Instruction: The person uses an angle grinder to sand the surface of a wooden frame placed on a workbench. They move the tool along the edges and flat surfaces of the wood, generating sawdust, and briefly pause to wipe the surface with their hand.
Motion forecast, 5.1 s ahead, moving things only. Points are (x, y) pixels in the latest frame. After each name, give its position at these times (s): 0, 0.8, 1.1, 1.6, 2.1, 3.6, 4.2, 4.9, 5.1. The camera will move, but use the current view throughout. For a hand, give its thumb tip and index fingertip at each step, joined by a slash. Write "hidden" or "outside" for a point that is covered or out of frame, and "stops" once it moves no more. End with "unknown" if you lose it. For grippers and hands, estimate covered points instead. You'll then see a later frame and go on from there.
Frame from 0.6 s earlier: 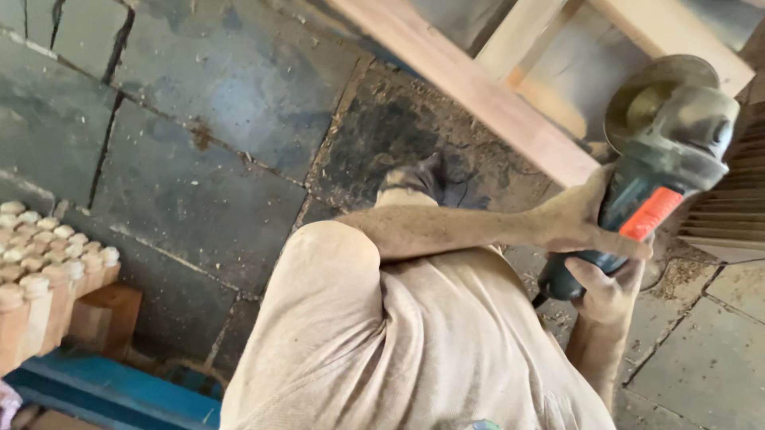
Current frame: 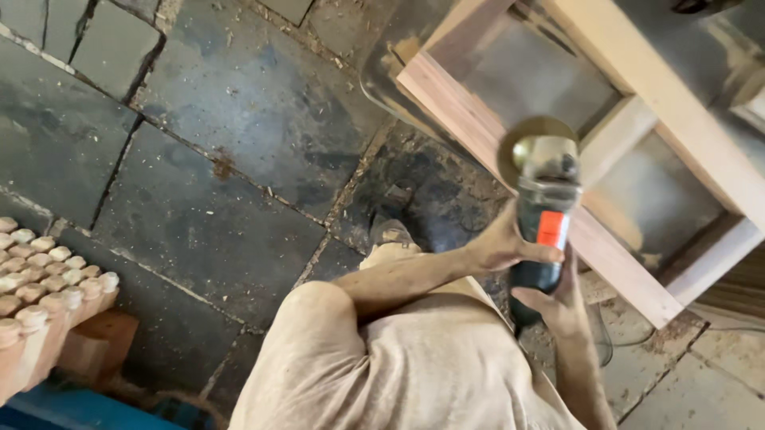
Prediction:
angle grinder with orange label: (545, 203) (468, 127) (494, 156) (509, 173) (529, 187) (592, 238) (616, 254) (439, 107) (448, 135)
left hand: (562, 256)/(557, 191) (498, 160)/(467, 137) (530, 191)/(493, 159) (546, 209)/(515, 177) (562, 226)/(528, 185) (614, 280)/(591, 237) (636, 295)/(614, 270) (467, 140)/(440, 119) (475, 172)/(446, 139)
right hand: (517, 290)/(550, 230) (472, 218)/(485, 171) (498, 238)/(507, 197) (511, 250)/(517, 214) (525, 262)/(532, 225) (573, 299)/(580, 270) (583, 308)/(589, 286) (446, 179)/(456, 156) (454, 205)/(461, 175)

